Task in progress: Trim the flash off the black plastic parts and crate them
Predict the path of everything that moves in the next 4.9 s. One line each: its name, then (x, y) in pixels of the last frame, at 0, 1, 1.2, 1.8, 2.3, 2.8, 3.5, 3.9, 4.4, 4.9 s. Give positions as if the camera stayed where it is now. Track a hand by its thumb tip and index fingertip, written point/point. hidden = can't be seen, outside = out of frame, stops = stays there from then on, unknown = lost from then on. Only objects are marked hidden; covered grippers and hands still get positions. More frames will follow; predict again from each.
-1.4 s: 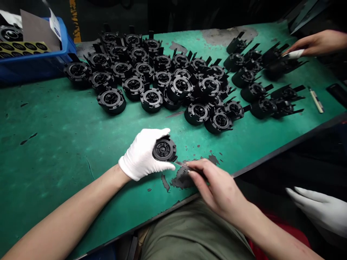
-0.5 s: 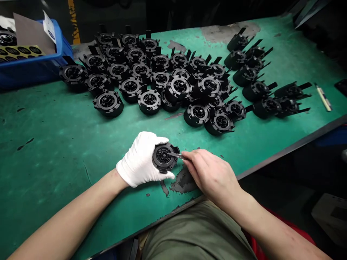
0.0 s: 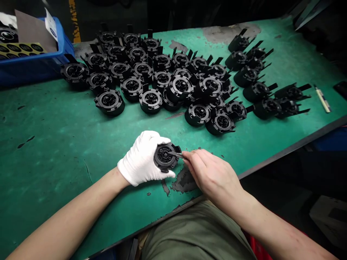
small metal trimming knife: (179, 155) (176, 161) (184, 156) (185, 157) (183, 155) (182, 152) (181, 152) (181, 155) (181, 158) (181, 155)
left hand: (175, 177)/(169, 141) (177, 184)/(167, 140) (177, 179)/(167, 135) (177, 181)/(178, 140) (179, 183)/(175, 139) (176, 174)/(169, 139) (177, 172)/(172, 141) (175, 172)/(170, 138) (177, 175)/(170, 138) (177, 177)/(171, 137)
right hand: (187, 162)/(184, 158) (185, 170)/(182, 165) (190, 166)/(188, 159) (194, 161)/(189, 155) (196, 156)/(189, 152) (192, 157)/(187, 150) (193, 156)/(187, 150) (196, 159)/(188, 154) (193, 167)/(187, 161) (191, 163)/(187, 158)

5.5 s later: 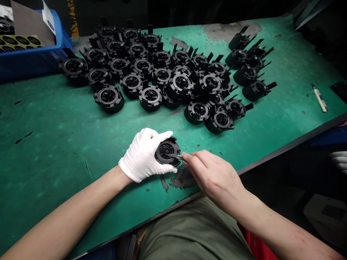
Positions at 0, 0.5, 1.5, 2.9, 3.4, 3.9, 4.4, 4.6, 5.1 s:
small metal trimming knife: (179, 157) (181, 151) (178, 156) (182, 152) (185, 161) (179, 149) (176, 150) (176, 150) (175, 154)
left hand: (176, 172)/(169, 132) (177, 173)/(168, 131) (179, 172)/(171, 136) (175, 167)/(171, 134) (161, 146)/(165, 132) (174, 172)/(173, 133) stops
right hand: (190, 163)/(186, 160) (188, 158)/(186, 155) (190, 156)/(185, 155) (196, 167)/(185, 150) (195, 171)/(184, 159) (185, 152)/(181, 147) (186, 152)/(184, 152) (186, 152)/(185, 153) (185, 153)/(181, 151)

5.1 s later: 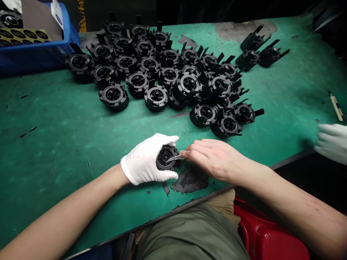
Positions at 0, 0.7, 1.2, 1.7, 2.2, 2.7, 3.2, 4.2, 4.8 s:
small metal trimming knife: (178, 157) (180, 155) (179, 157) (179, 151) (180, 151) (188, 152) (186, 161) (197, 162) (201, 154)
left hand: (177, 177)/(178, 138) (177, 179)/(178, 139) (177, 179)/(179, 140) (178, 180)/(178, 140) (178, 180)/(178, 140) (177, 175)/(175, 135) (177, 192)/(180, 142) (180, 185)/(176, 143) (176, 188)/(173, 137)
right hand: (189, 158)/(185, 155) (191, 158)/(189, 158) (190, 158)/(186, 156) (190, 154)/(187, 151) (190, 156)/(185, 151) (195, 155)/(191, 152) (199, 162)/(192, 159) (203, 166)/(197, 160) (200, 163)/(193, 155)

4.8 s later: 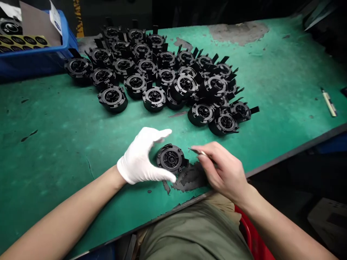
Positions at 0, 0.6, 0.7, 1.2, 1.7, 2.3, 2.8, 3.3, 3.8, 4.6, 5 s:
round black plastic part: (170, 159) (172, 151) (171, 152) (170, 156) stops
small metal trimming knife: (200, 152) (200, 149) (198, 154) (191, 162) (183, 160) (191, 160) (186, 153) (183, 158) (181, 165) (179, 163) (179, 161)
left hand: (176, 185)/(172, 136) (177, 168)/(174, 134) (178, 172)/(173, 131) (178, 176)/(175, 136) (179, 177)/(175, 137) (180, 179)/(175, 137) (177, 176)/(174, 139) (178, 172)/(178, 144) (174, 171)/(180, 140) stops
right hand: (199, 161)/(192, 153) (200, 153)/(196, 141) (201, 161)/(197, 147) (196, 169)/(192, 163) (192, 167)/(187, 164) (194, 166)/(190, 160) (193, 162)/(187, 154) (192, 166)/(187, 157) (190, 175)/(184, 166) (191, 171)/(183, 164) (191, 166)/(183, 160)

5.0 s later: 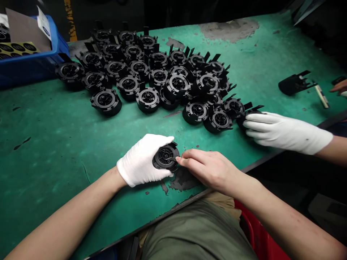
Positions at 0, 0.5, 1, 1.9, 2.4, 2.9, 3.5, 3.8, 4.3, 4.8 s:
small metal trimming knife: (175, 160) (191, 156) (187, 159) (182, 160) (182, 160) (192, 170) (184, 168) (181, 168) (182, 165) (193, 159)
left hand: (171, 172)/(173, 139) (176, 181)/(171, 134) (176, 181)/(162, 152) (173, 182)/(165, 152) (173, 182)/(162, 157) (172, 180)/(163, 154) (175, 172)/(173, 146) (177, 170)/(174, 151) (179, 171)/(174, 154) (167, 168)/(172, 139)
right hand: (187, 164)/(179, 160) (197, 167)/(188, 155) (195, 167)/(188, 161) (190, 170)/(185, 163) (192, 172)/(185, 165) (193, 174)/(188, 166) (189, 172)/(181, 167) (184, 171)/(177, 169) (185, 172)/(177, 164) (193, 164)/(187, 157)

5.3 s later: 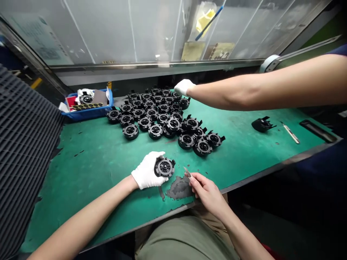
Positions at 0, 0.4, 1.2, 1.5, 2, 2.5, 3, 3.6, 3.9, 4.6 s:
round black plastic part: (164, 168) (163, 168) (153, 191) (154, 191) (153, 191) stops
small metal trimming knife: (188, 173) (185, 169) (169, 184) (167, 184) (167, 184) (165, 184) (166, 184) (165, 185) (163, 181) (163, 188)
left hand: (165, 180)/(162, 153) (167, 174)/(155, 157) (166, 209)/(151, 175) (166, 208)/(151, 176) (165, 207)/(151, 177) (166, 208)/(153, 176) (166, 207)/(152, 176) (166, 208)/(153, 176) (166, 203)/(148, 177) (163, 195)/(145, 177)
right hand: (190, 177)/(185, 179) (188, 172)/(182, 167) (175, 187)/(171, 181) (180, 183)/(169, 179) (184, 185)/(169, 181) (181, 183)/(168, 180) (183, 185)/(168, 181) (181, 182)/(166, 181) (176, 178)/(165, 177) (174, 188)/(166, 183)

